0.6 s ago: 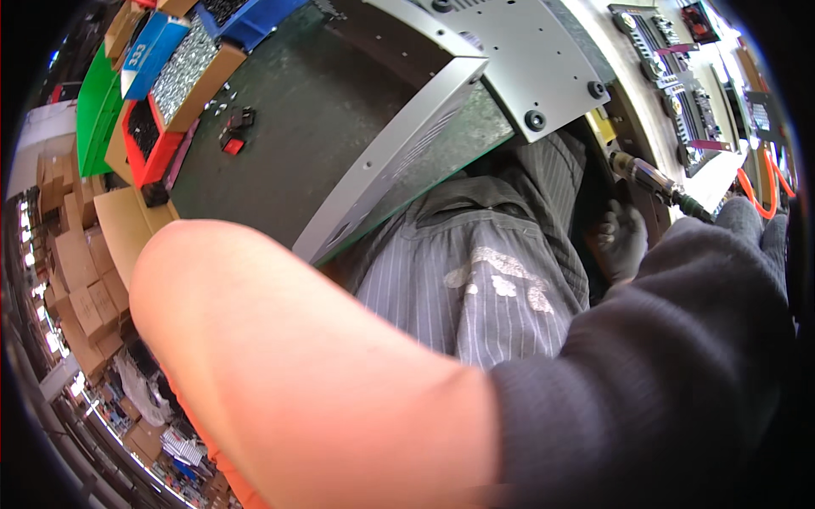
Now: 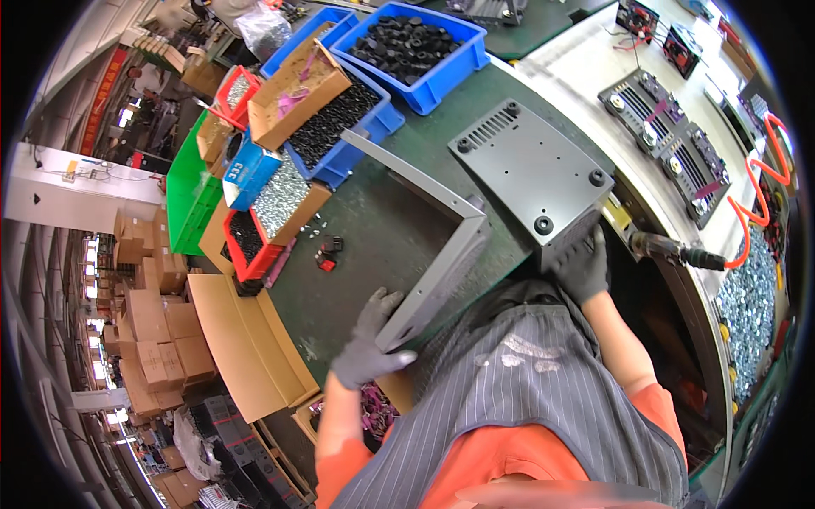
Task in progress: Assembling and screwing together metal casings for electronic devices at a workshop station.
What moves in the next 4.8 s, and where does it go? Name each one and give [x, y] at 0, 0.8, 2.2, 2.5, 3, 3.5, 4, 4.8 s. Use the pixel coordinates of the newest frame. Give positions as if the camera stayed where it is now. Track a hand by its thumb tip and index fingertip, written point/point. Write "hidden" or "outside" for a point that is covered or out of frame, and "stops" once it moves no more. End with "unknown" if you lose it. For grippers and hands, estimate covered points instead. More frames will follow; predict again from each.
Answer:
gray L-shaped metal casing: [446, 235] [408, 266] [482, 230] [482, 230] [482, 230] [482, 230] [482, 230] [463, 247]
gray L-shaped metal casing: [535, 176] [515, 195] [486, 122] [486, 122] [580, 179] [572, 173] [522, 154] [522, 154]
red and black rocker switch: [326, 262] [326, 262] [511, 207] [622, 135] [590, 128] [582, 126] [593, 128] [593, 128]
red and black rocker switch: [332, 246] [332, 246] [477, 198] hidden hidden hidden [563, 104] [516, 238]
left hand: [413, 345]/[406, 301] [407, 331]/[385, 314] [470, 226]/[487, 151] [483, 107]/[493, 86] [591, 146]/[548, 122] [593, 142]/[551, 126] [546, 39]/[568, 46] [454, 222]/[442, 187]
right hand: [601, 226]/[567, 224] [614, 235]/[627, 217] [548, 239]/[543, 171] [638, 150]/[638, 105] [609, 151]/[608, 114] [597, 134]/[576, 91] [591, 151]/[601, 79] [520, 259]/[524, 216]

